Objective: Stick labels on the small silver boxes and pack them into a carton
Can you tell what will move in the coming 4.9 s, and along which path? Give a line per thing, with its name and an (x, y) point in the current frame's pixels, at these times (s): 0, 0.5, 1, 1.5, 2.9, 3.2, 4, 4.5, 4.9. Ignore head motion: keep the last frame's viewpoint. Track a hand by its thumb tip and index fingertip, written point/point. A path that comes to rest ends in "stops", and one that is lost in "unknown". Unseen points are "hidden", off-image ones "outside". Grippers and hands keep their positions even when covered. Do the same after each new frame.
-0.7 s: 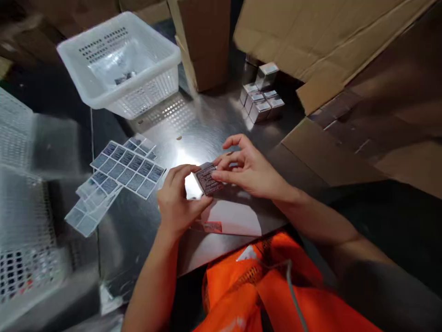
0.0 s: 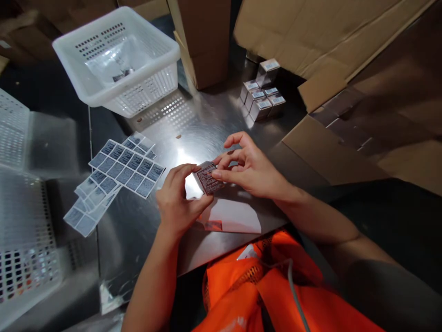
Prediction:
small silver box: (207, 179) (173, 167) (166, 165) (169, 164) (210, 173) (210, 173) (212, 176) (402, 110) hidden
curled white label backing sheet: (228, 217) (209, 196) (193, 199) (195, 194) (229, 214) stops
left hand: (206, 186)/(198, 169) (184, 171)/(159, 159) (176, 167)/(153, 160) (179, 166)/(155, 159) (206, 180)/(199, 163) (204, 181)/(199, 163) (209, 185)/(199, 168) (209, 184)/(193, 160) (182, 175)/(177, 157)
right hand: (212, 175)/(225, 149) (203, 199)/(205, 170) (203, 198)/(201, 198) (206, 193)/(202, 195) (220, 169)/(229, 141) (220, 168)/(228, 143) (213, 184)/(206, 149) (391, 112)/(399, 105) (301, 135)/(324, 92)

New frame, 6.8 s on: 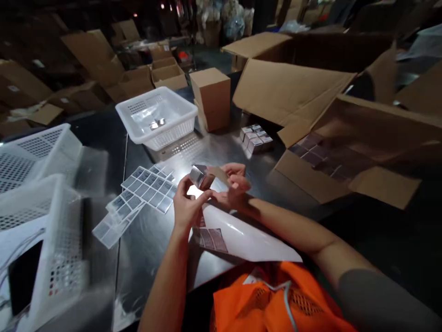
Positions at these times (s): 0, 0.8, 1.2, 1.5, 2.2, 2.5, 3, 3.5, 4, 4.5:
small silver box: (199, 177) (214, 195) (216, 199) (218, 199) (204, 192) (186, 185) (182, 186) (207, 192) (215, 201) (216, 201)
curled white label backing sheet: (238, 236) (242, 224) (244, 228) (245, 230) (240, 218) (214, 210) (201, 212) (249, 233) stops
left hand: (206, 189)/(192, 175) (215, 198)/(209, 182) (217, 199)/(212, 184) (218, 200)/(214, 184) (209, 194)/(200, 180) (195, 188)/(183, 179) (192, 183)/(179, 185) (213, 198)/(201, 183) (214, 206)/(211, 188) (216, 206)/(211, 187)
right hand: (202, 191)/(209, 173) (228, 178)/(230, 173) (226, 190)/(227, 170) (226, 190)/(229, 171) (233, 176)/(242, 160) (214, 212)/(210, 203) (208, 214)/(210, 218) (234, 176)/(234, 166) (229, 189)/(232, 169) (228, 189)/(233, 169)

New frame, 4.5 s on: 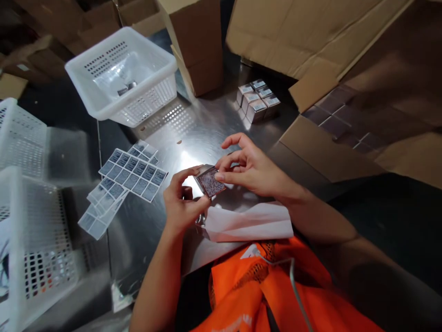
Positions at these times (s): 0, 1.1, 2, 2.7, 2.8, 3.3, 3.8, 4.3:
small silver box: (209, 182) (394, 107) hidden hidden hidden hidden hidden hidden
small silver box: (256, 112) (256, 112) (256, 112) (250, 110) (248, 105) (197, 169) (213, 178) (216, 180)
curled white label backing sheet: (247, 223) (252, 248) (208, 196) (223, 204) (223, 205) (234, 213) (245, 224) (247, 227)
left hand: (205, 194)/(196, 173) (203, 192)/(201, 175) (151, 171)/(161, 163) (178, 170)/(180, 171) (180, 170)/(182, 171) (202, 179)/(187, 162) (216, 186)/(204, 167) (216, 189)/(208, 170)
right hand: (214, 179)/(222, 150) (381, 111)/(391, 84) (190, 193)/(183, 182) (250, 116)/(250, 88) (248, 123)/(249, 91) (209, 182)/(217, 154) (226, 161)/(230, 156) (222, 176)/(226, 148)

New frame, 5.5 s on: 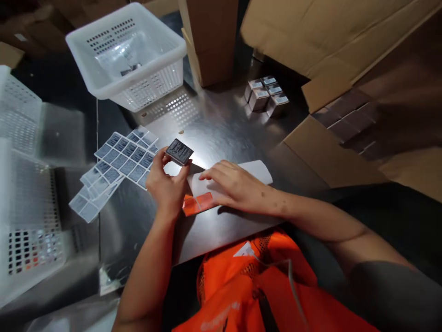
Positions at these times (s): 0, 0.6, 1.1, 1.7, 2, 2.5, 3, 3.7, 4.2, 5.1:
small silver box: (178, 156) (171, 155) (203, 164) (214, 166) (213, 167) (214, 166) (221, 161) (385, 139) hidden hidden
curled white label backing sheet: (221, 185) (228, 169) (238, 199) (244, 207) (243, 207) (243, 205) (251, 215) (248, 233) (236, 210) (235, 181)
left hand: (186, 161)/(167, 149) (183, 156)/(172, 158) (207, 174)/(190, 157) (209, 177)/(198, 157) (210, 178)/(198, 157) (209, 177)/(199, 158) (210, 176)/(199, 150) (216, 181)/(219, 167) (185, 166)/(191, 154) (198, 166)/(202, 161)
right hand: (210, 196)/(204, 178) (203, 204)/(198, 210) (233, 148)/(235, 135) (220, 163)/(230, 137) (220, 163)/(231, 138) (220, 163)/(232, 139) (210, 173)/(210, 145) (375, 143)/(399, 123) (252, 186)/(259, 150) (211, 177)/(201, 166)

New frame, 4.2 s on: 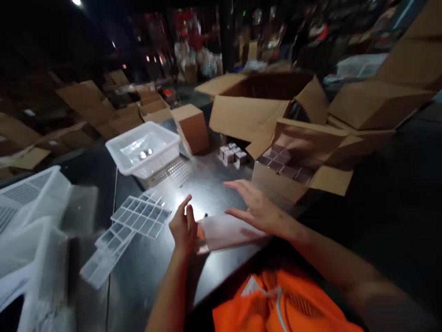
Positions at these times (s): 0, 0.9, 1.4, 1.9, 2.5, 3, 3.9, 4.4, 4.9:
small silver box: (229, 157) (229, 157) (229, 157) (226, 153) (194, 196) (206, 207) (210, 210) (209, 209) (241, 187)
curled white label backing sheet: (229, 231) (224, 208) (219, 201) (213, 237) (226, 274) (231, 262) (233, 257) (234, 259) (233, 273)
left hand: (188, 202)/(190, 195) (196, 200)/(199, 200) (195, 206)/(192, 197) (180, 203)/(181, 212) (200, 205)/(189, 195) (210, 215)/(200, 197) (212, 216)/(203, 198) (213, 215)/(203, 198) (201, 212)/(198, 196)
right hand: (230, 204)/(227, 182) (207, 210)/(199, 203) (200, 222)/(196, 223) (223, 154)/(218, 145) (201, 206)/(197, 196) (216, 193)/(216, 183) (215, 201)/(216, 182) (213, 200)/(217, 181) (244, 191)/(240, 171)

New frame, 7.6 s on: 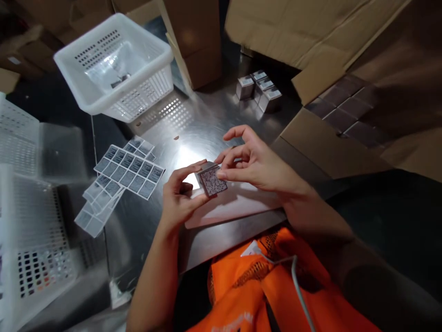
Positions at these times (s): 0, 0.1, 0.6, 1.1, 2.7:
small silver box: (212, 180) (211, 180) (211, 180) (273, 156) hidden
right hand: (216, 176)/(226, 142) (216, 177)/(226, 142) (217, 175)/(226, 141) (269, 172)/(269, 132) (144, 171)/(149, 163)

